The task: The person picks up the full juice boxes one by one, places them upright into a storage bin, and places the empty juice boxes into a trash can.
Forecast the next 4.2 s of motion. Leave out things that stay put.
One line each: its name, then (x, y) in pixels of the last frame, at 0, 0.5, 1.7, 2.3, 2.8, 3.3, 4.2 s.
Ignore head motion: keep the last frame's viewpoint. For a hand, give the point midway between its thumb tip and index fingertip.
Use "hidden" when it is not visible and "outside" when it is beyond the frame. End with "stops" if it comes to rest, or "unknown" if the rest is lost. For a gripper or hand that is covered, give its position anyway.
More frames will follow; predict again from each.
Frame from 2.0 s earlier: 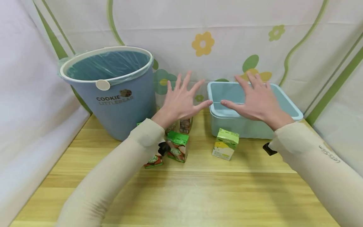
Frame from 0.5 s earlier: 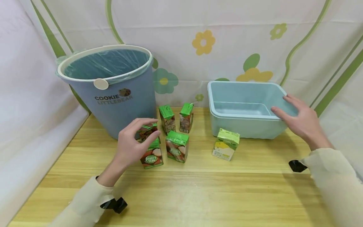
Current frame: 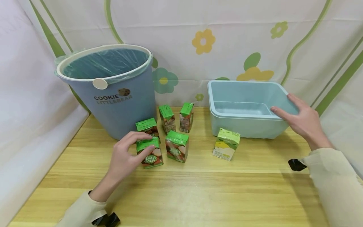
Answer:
red and green juice box: (151, 154) (151, 153) (148, 150) (146, 139) (148, 123) (163, 111) (186, 95)
left hand: (152, 143) (144, 147) (137, 144) (133, 130) (136, 114) (151, 99) (174, 81)

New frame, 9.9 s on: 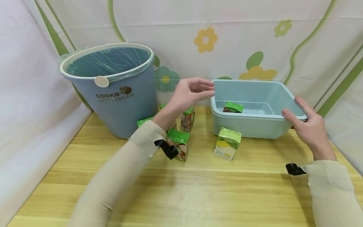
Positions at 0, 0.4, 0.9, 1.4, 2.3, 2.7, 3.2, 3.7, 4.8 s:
red and green juice box: (179, 146) (179, 146) (179, 146) (179, 146) (179, 147) (179, 146) (180, 146) (186, 142) (207, 95)
left hand: (215, 88) (199, 95) (189, 112) (184, 126) (185, 139) (180, 140) (176, 143) (179, 136) (195, 85)

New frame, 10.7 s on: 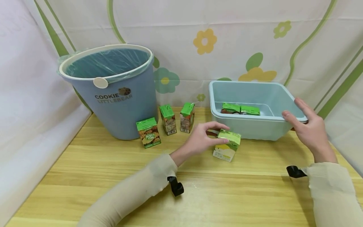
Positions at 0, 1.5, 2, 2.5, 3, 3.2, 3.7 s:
yellow and green juice box: (227, 146) (226, 150) (236, 136) (245, 112) (248, 95) (247, 93) (243, 85)
left hand: (230, 135) (226, 141) (231, 125) (240, 99) (246, 81) (247, 78) (240, 73)

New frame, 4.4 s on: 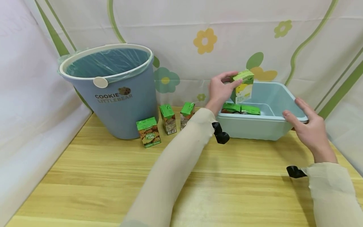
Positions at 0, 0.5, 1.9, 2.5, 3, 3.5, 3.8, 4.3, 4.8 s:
yellow and green juice box: (242, 87) (246, 93) (238, 101) (235, 100) stops
left hand: (242, 75) (246, 85) (246, 91) (245, 82) (226, 72) (181, 70) (134, 65) (93, 72) (91, 72)
right hand: (294, 106) (294, 106) (294, 106) (294, 106) (294, 106) (293, 106) (293, 106) (292, 106) (290, 99)

